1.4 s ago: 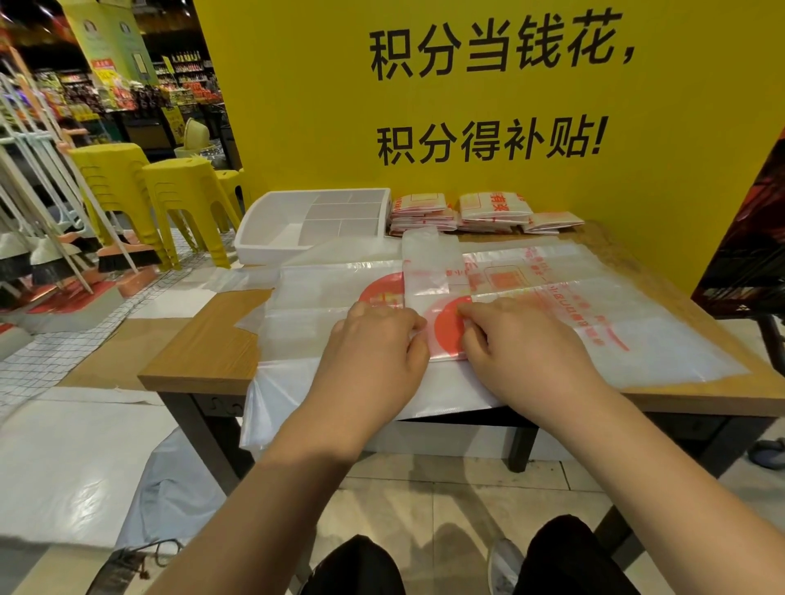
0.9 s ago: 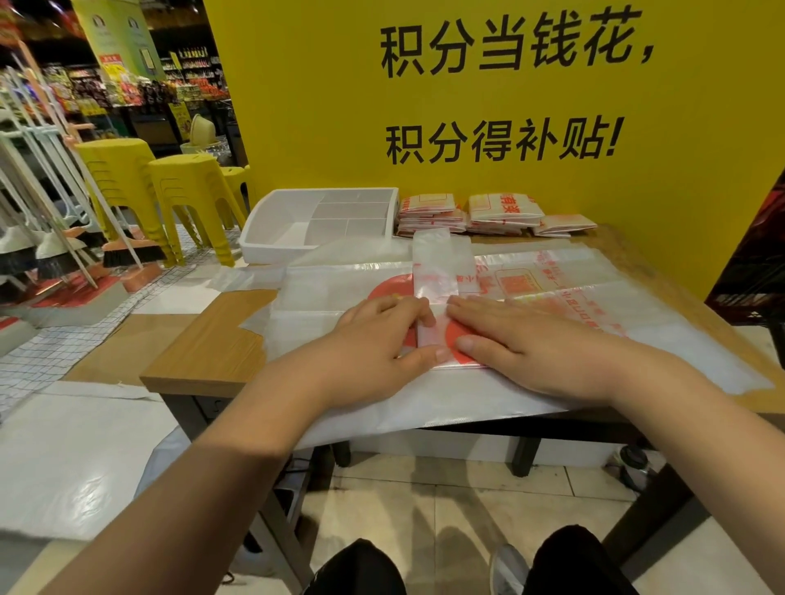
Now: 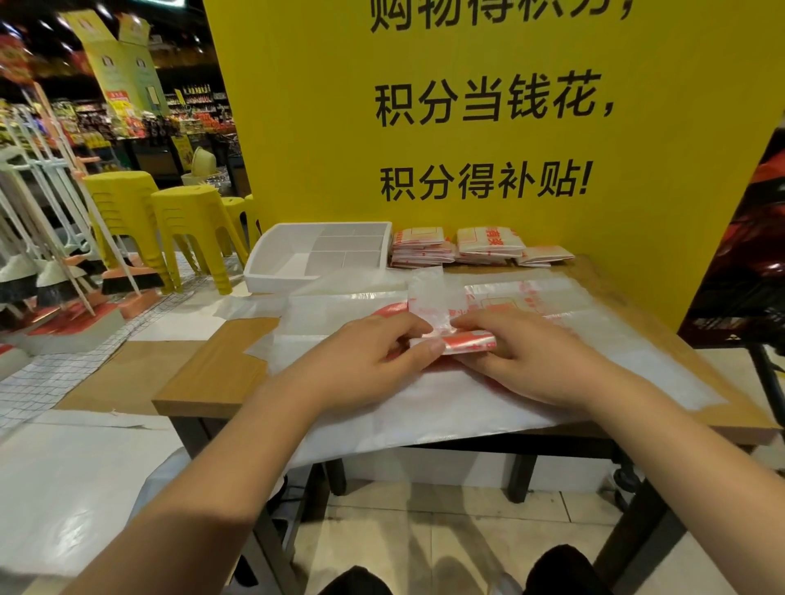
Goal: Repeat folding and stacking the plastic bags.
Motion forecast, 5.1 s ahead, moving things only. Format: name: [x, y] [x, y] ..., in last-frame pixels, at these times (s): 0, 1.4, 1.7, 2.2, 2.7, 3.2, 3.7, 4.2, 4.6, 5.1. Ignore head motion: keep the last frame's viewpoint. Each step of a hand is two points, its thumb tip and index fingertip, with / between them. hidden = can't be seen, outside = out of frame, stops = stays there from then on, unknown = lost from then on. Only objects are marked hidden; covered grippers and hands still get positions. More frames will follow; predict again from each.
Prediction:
translucent plastic bag with red print: [449, 334] [442, 357] [444, 359] [446, 365] [439, 369] [445, 370] [442, 356] [445, 360] [443, 356] [470, 293]
left hand: [445, 345]/[438, 333] [426, 355]/[420, 346] [428, 355]/[423, 321] [422, 356]/[422, 325] [439, 364]/[435, 334] [440, 391]/[437, 333] [438, 346]/[440, 342] [418, 370]/[425, 334] [422, 369]/[421, 319] [436, 286]/[442, 254]
right hand: [456, 352]/[446, 322] [457, 348]/[467, 332] [459, 345]/[473, 304] [461, 345]/[469, 314] [444, 352]/[435, 329] [462, 401]/[449, 330] [448, 345]/[455, 348] [472, 366]/[451, 330] [465, 369]/[452, 319] [491, 300]/[498, 266]

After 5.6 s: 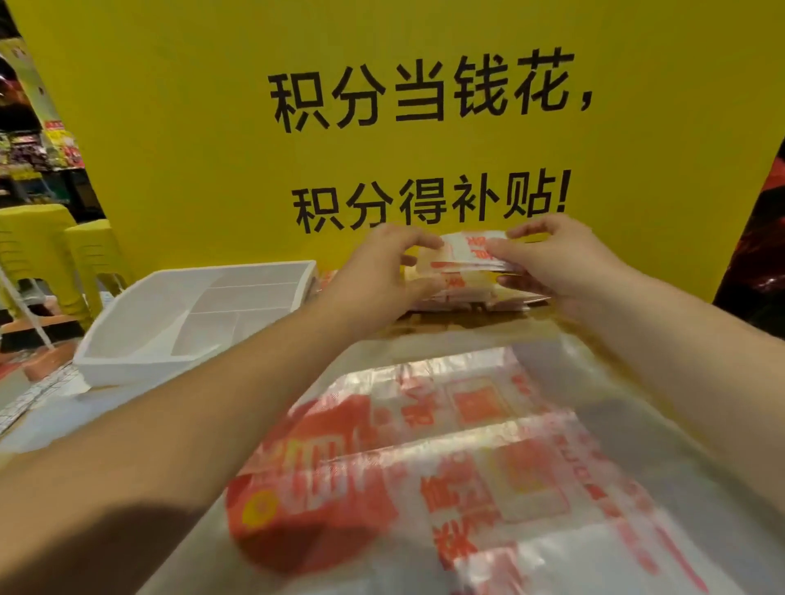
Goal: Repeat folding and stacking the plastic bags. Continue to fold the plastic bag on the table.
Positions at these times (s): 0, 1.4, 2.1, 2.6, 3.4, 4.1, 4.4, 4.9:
translucent plastic bag with red print: [469, 250] [448, 270] [436, 282] stops
translucent plastic bag with red print: [423, 472] [423, 472] [423, 472] [423, 472] [404, 472] [214, 260] [318, 184] [377, 476]
left hand: [448, 281]/[446, 246] [431, 293]/[432, 258] [351, 383]/[340, 322] outside outside unknown
right hand: [485, 244]/[506, 236] [451, 291]/[459, 250] [422, 374]/[416, 295] outside outside unknown

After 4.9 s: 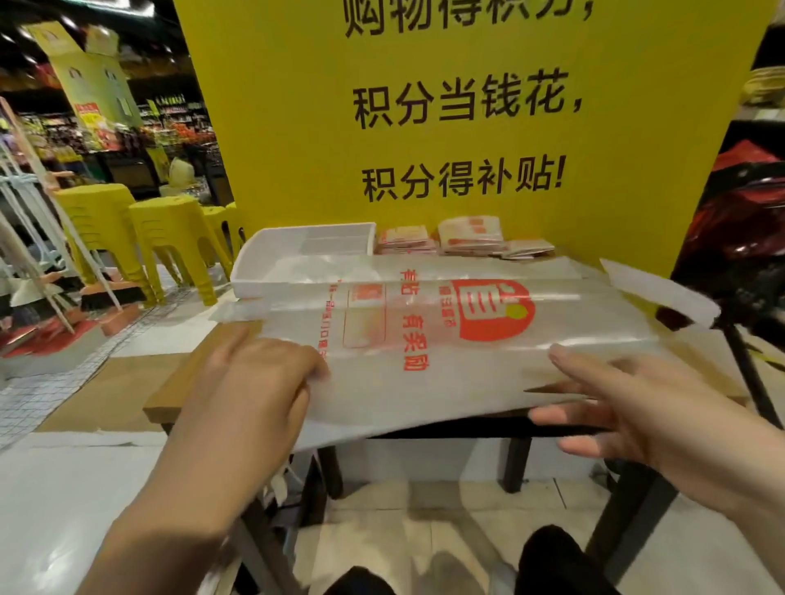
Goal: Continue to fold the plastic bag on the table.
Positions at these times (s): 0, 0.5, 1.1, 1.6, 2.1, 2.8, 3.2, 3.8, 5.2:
translucent plastic bag with red print: [435, 329] [436, 338] [432, 339] [422, 335] [417, 336] [432, 339] [436, 334] [431, 332] [448, 356]
left hand: [294, 398]/[327, 383] [247, 422]/[286, 378] [281, 361]/[281, 345] [273, 382]/[272, 322] [358, 409]/[373, 353] [327, 374]/[342, 369] [298, 338]/[297, 313] [343, 341]/[354, 329] [411, 385]/[400, 345]
right hand: [547, 352]/[530, 368] [641, 390]/[687, 270] [596, 324]/[592, 312] [575, 318]/[570, 292] [476, 390]/[444, 351] [493, 394]/[482, 345] [500, 324]/[494, 286] [443, 331]/[434, 309] [513, 355]/[492, 325]

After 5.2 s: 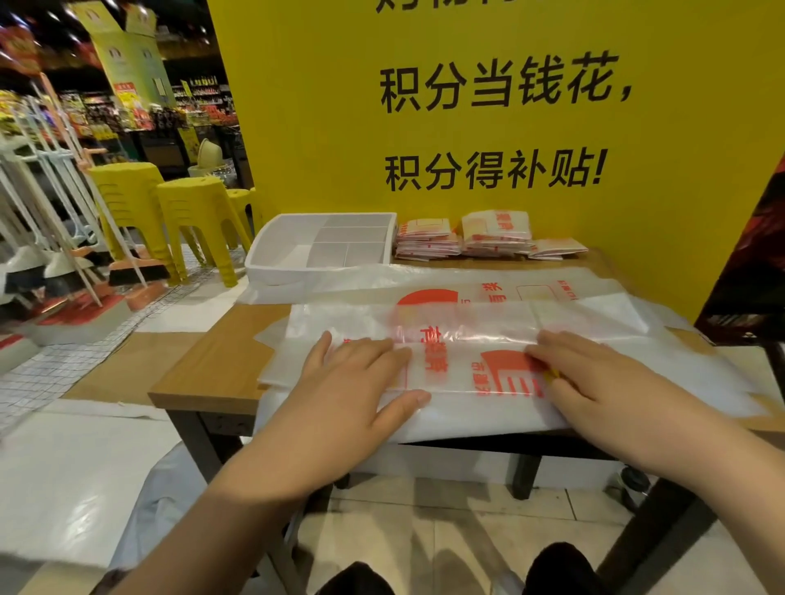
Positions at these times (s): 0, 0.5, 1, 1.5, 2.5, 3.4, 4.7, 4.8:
translucent plastic bag with red print: [464, 358] [454, 327] [445, 326] [446, 333] [456, 333] [466, 390] [460, 429] [460, 422]
left hand: [422, 392]/[413, 345] [386, 311]/[407, 296] [382, 317]/[394, 282] [427, 348]/[424, 315] [371, 341]/[404, 320] [498, 488]/[496, 428] [460, 546]/[466, 543] [453, 550]/[455, 528]
right hand: [536, 366]/[515, 331] [499, 330]/[485, 309] [485, 311]/[478, 282] [447, 339]/[439, 309] [479, 360]/[474, 314] [467, 336]/[482, 317] [475, 573]/[485, 534] [480, 534]/[477, 509]

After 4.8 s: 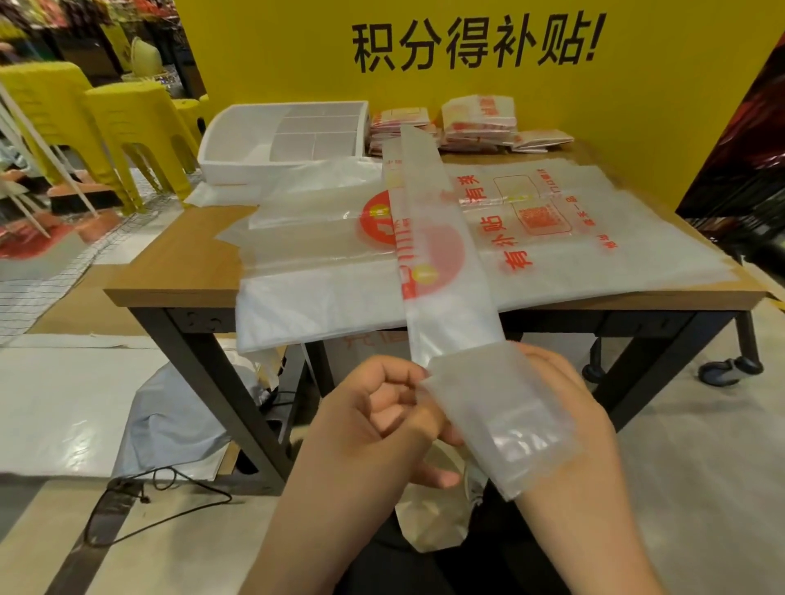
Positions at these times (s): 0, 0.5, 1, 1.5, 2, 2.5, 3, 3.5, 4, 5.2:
translucent plastic bag with red print: [442, 292] [442, 292] [444, 288] [438, 288] [431, 287] [440, 292] [433, 305] [424, 302] [425, 266] [415, 275]
left hand: [435, 406]/[437, 387] [442, 394]/[449, 366] [444, 382]/[444, 351] [447, 386]/[446, 343] [433, 378]/[431, 332] [446, 439]/[434, 337] [384, 344]/[414, 321] [402, 357]/[422, 323] [395, 316]/[389, 324] [393, 324]/[397, 307]
right hand: [460, 393]/[458, 369] [470, 375]/[485, 355] [480, 364]/[469, 336] [485, 381]/[484, 315] [477, 380]/[479, 317] [500, 382]/[492, 324] [621, 541]/[519, 333] [470, 352]/[466, 334] [465, 302]/[461, 334] [464, 314]/[468, 290]

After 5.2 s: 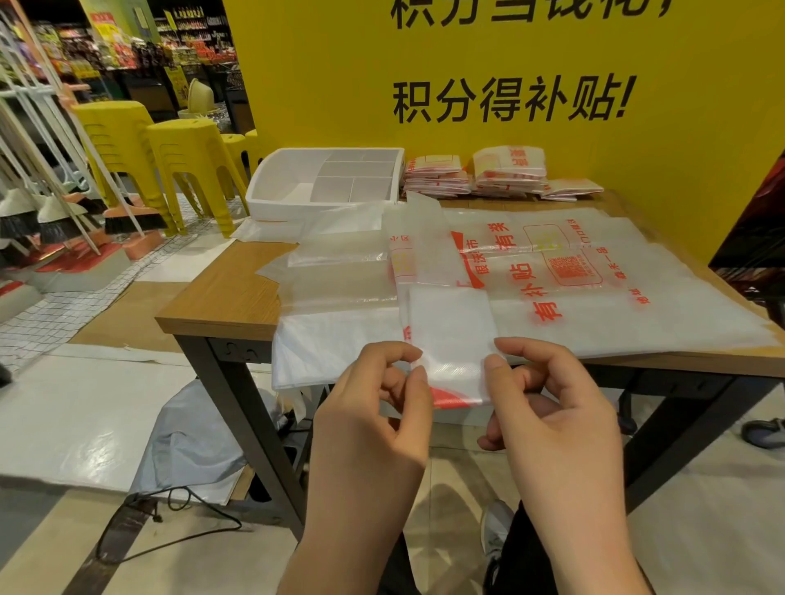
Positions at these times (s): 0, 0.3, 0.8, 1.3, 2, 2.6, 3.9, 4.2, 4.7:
translucent plastic bag with red print: [446, 325] [440, 326] [447, 323] [441, 313] [438, 301] [441, 305] [441, 278] [439, 255] [428, 275]
left hand: [423, 371]/[428, 356] [416, 380]/[424, 355] [466, 371]/[459, 292] [459, 384]/[439, 297] [429, 364]/[425, 304] [419, 388]/[439, 297] [409, 314]/[417, 297] [405, 289]/[406, 278] [404, 286]/[412, 278]
right hand: [493, 366]/[498, 343] [485, 369]/[491, 344] [492, 356]/[491, 341] [462, 391]/[445, 300] [471, 378]/[458, 313] [471, 396]/[446, 301] [462, 302]/[457, 308] [456, 286]/[461, 278] [454, 274]/[456, 282]

